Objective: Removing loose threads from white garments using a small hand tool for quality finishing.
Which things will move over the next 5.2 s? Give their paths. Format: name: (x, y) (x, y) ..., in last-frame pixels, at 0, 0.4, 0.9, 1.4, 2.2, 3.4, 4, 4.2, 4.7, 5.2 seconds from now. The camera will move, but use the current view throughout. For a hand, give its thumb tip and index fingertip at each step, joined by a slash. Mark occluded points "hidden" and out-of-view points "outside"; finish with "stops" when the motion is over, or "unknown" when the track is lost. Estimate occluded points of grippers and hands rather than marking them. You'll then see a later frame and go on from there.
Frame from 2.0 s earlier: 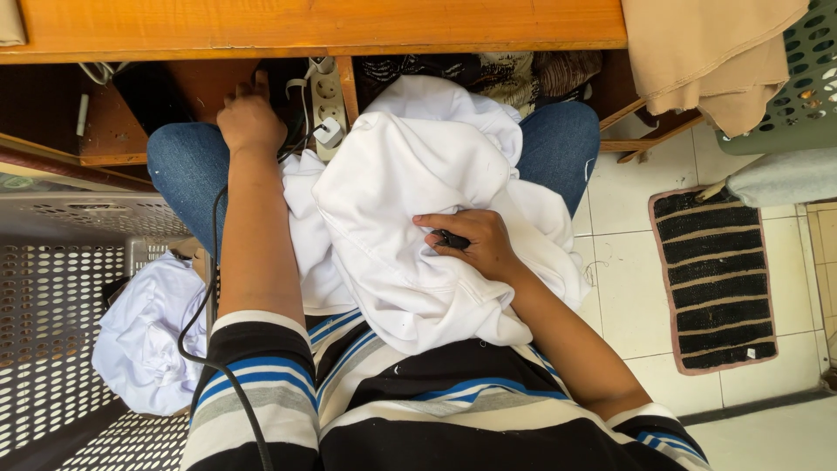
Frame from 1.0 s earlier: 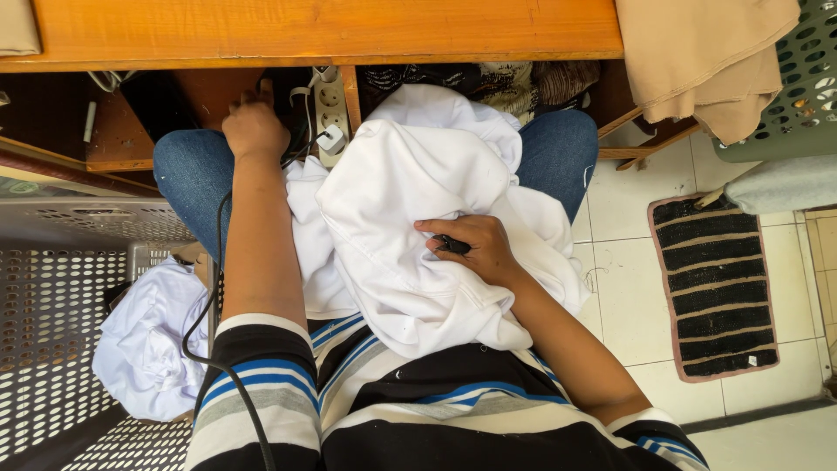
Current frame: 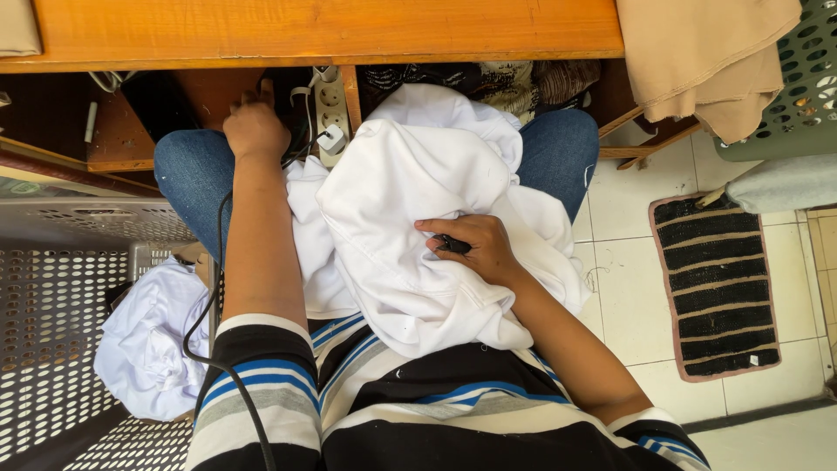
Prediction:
black thread snips: (452, 243) (453, 243) (531, 268) (534, 321) (545, 319) (490, 339) (511, 344) (531, 355) (522, 345) (534, 354)
left hand: (268, 113)/(262, 119) (267, 112)/(263, 121) (357, 236)/(374, 241) (468, 344)/(473, 337) (460, 339)/(458, 358) (455, 326)/(461, 343) (453, 328)/(461, 342) (457, 329)/(465, 337) (456, 318)/(460, 341) (471, 335)/(468, 330)
right hand: (428, 243)/(417, 225) (429, 242)/(419, 224) (511, 271)/(515, 287) (484, 332)/(525, 335) (521, 321)/(526, 337) (485, 350)/(480, 328) (493, 354)/(495, 322) (479, 355)/(488, 325) (488, 349)/(500, 361) (522, 358)/(511, 373)

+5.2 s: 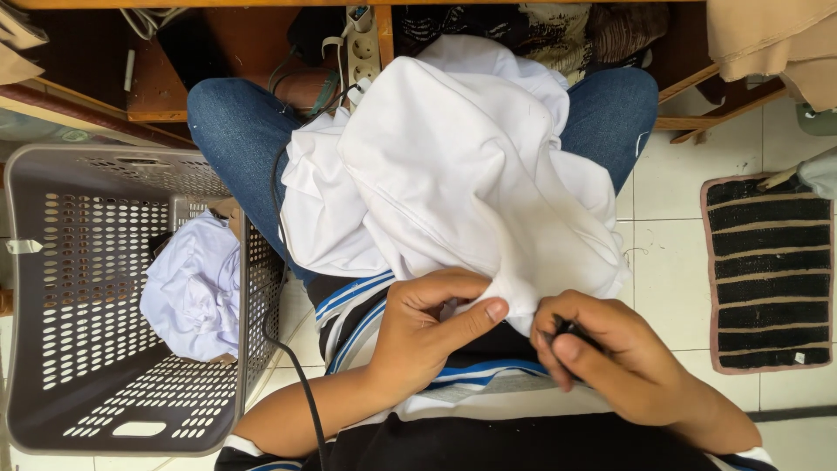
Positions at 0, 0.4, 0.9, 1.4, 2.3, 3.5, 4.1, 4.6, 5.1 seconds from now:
black thread snips: (573, 335) (556, 351) (555, 346) (554, 341) (551, 342) (565, 318) (557, 315) (528, 321) (523, 318)
left hand: (504, 309)/(502, 304) (502, 311)/(508, 300) (503, 312)/(506, 301) (501, 312)/(507, 298) (500, 311)/(504, 301) (498, 308)/(502, 293) (496, 311)/(495, 289) (503, 327)/(498, 302) (503, 326)/(494, 299)
right hand: (560, 338)/(545, 352) (538, 331)/(533, 336) (534, 327)/(533, 335) (536, 320)/(533, 329) (534, 322)/(532, 329) (531, 304)/(529, 303) (538, 317)/(538, 283) (527, 331)/(530, 310) (522, 328)/(527, 309)

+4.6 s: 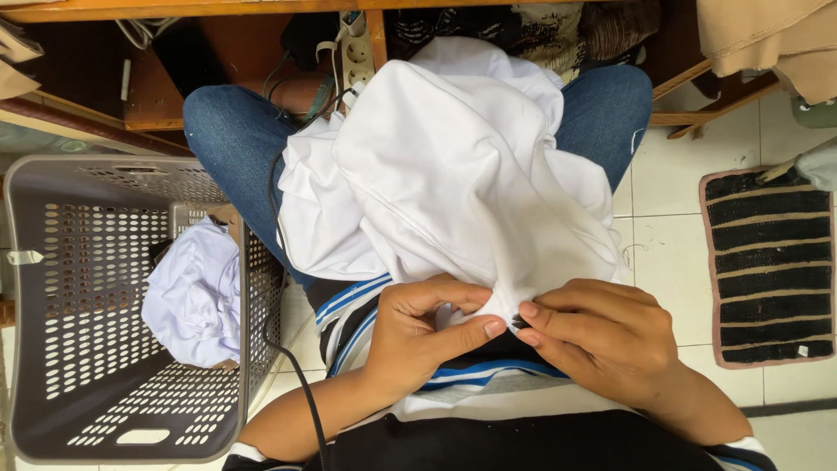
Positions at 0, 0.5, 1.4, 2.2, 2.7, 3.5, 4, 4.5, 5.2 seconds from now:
black thread snips: (523, 321) (518, 318) (565, 342) (584, 301) (567, 284) (530, 269) (634, 289) (601, 266) (558, 300)
left hand: (499, 327)/(493, 303) (499, 327)/(490, 299) (497, 317)/(496, 292) (484, 308)/(487, 286) (477, 296)/(480, 284) (405, 251)/(412, 242) (343, 231)/(329, 228) (308, 215)/(294, 211) (500, 288)/(502, 283)
right hand: (523, 331)/(525, 310) (517, 328)/(522, 309) (517, 312)/(512, 308) (541, 328)/(535, 282) (581, 287)/(536, 290) (510, 263)/(514, 247) (565, 291)/(581, 285) (546, 267)/(550, 253) (510, 303)/(511, 283)

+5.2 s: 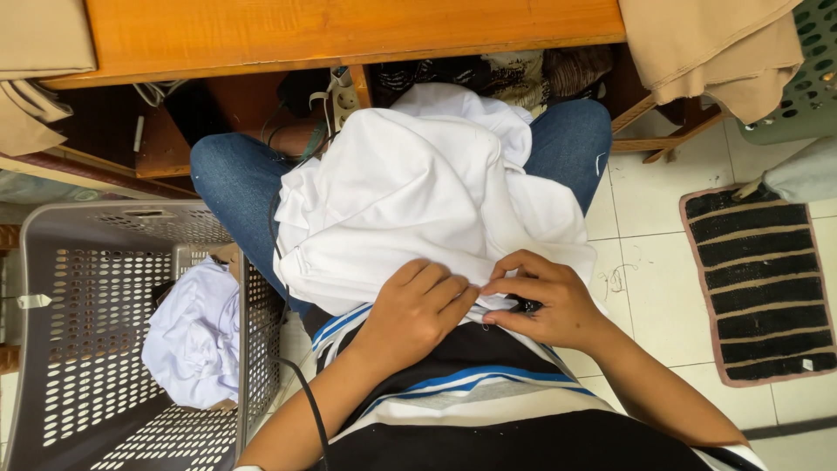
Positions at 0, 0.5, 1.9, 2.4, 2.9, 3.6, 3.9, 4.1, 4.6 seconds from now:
white garment: (434, 212) (428, 223) stops
black thread snips: (528, 306) (561, 368) (503, 343) (498, 342) (497, 343) (497, 341) (499, 340) (497, 339) (539, 321)
left hand: (473, 296)/(475, 292) (501, 356)/(496, 328) (481, 345)/(488, 336) (482, 349)/(487, 338) (483, 350)/(488, 339) (482, 346)/(486, 336) (480, 343)/(484, 335) (480, 343)/(484, 335) (478, 342)/(482, 328)
right hand: (486, 312)/(485, 293) (518, 357)/(523, 356) (505, 350)/(501, 331) (499, 351)/(496, 332) (501, 351)/(497, 335) (498, 346)/(496, 333) (501, 344)/(494, 331) (498, 344)/(494, 331) (528, 353)/(508, 305)

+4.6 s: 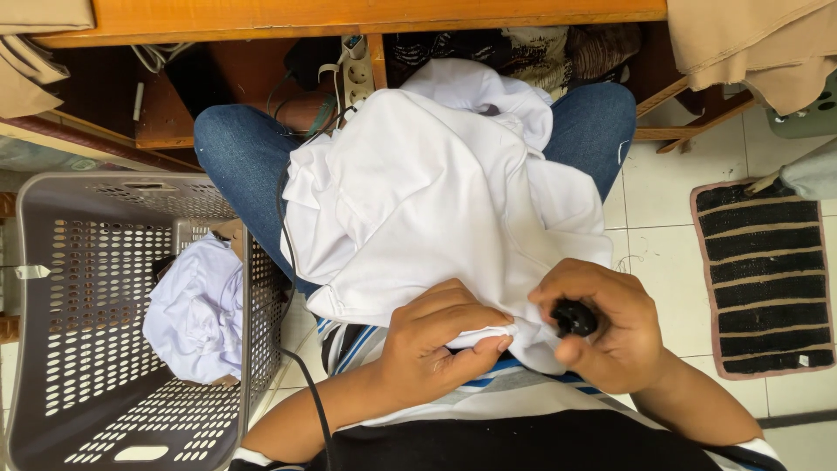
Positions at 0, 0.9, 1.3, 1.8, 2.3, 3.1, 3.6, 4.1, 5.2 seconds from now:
black thread snips: (573, 317) (568, 334) (565, 331) (566, 337) (565, 314) (561, 331) (558, 322) (558, 332) (547, 325)
left hand: (506, 336)/(511, 322) (502, 326)/(503, 311) (489, 316)/(503, 313) (497, 318)/(501, 335) (504, 337)/(504, 337) (502, 316)/(508, 327) (513, 334)/(516, 323) (518, 334)/(513, 317) (508, 320)/(512, 323)
right hand: (563, 351)/(538, 298) (521, 317)/(518, 312) (525, 313)/(510, 305) (501, 332)/(538, 326) (525, 317)/(520, 339) (523, 316)/(519, 314) (525, 300)/(531, 320) (538, 308)/(541, 327) (541, 337)/(549, 326)

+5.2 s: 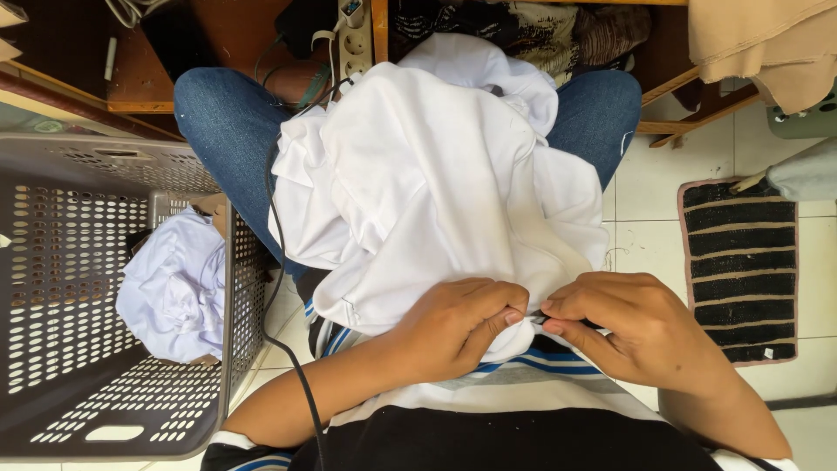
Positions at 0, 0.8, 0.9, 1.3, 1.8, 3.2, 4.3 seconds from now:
black thread snips: (555, 318) (536, 322) (536, 321) (533, 321) (532, 320) (533, 323) (603, 365)
left hand: (516, 312)/(518, 315) (515, 312)/(518, 320) (513, 309)/(517, 320) (508, 311)/(522, 320) (510, 313)/(525, 316) (504, 311)/(525, 318) (494, 319)/(495, 340)

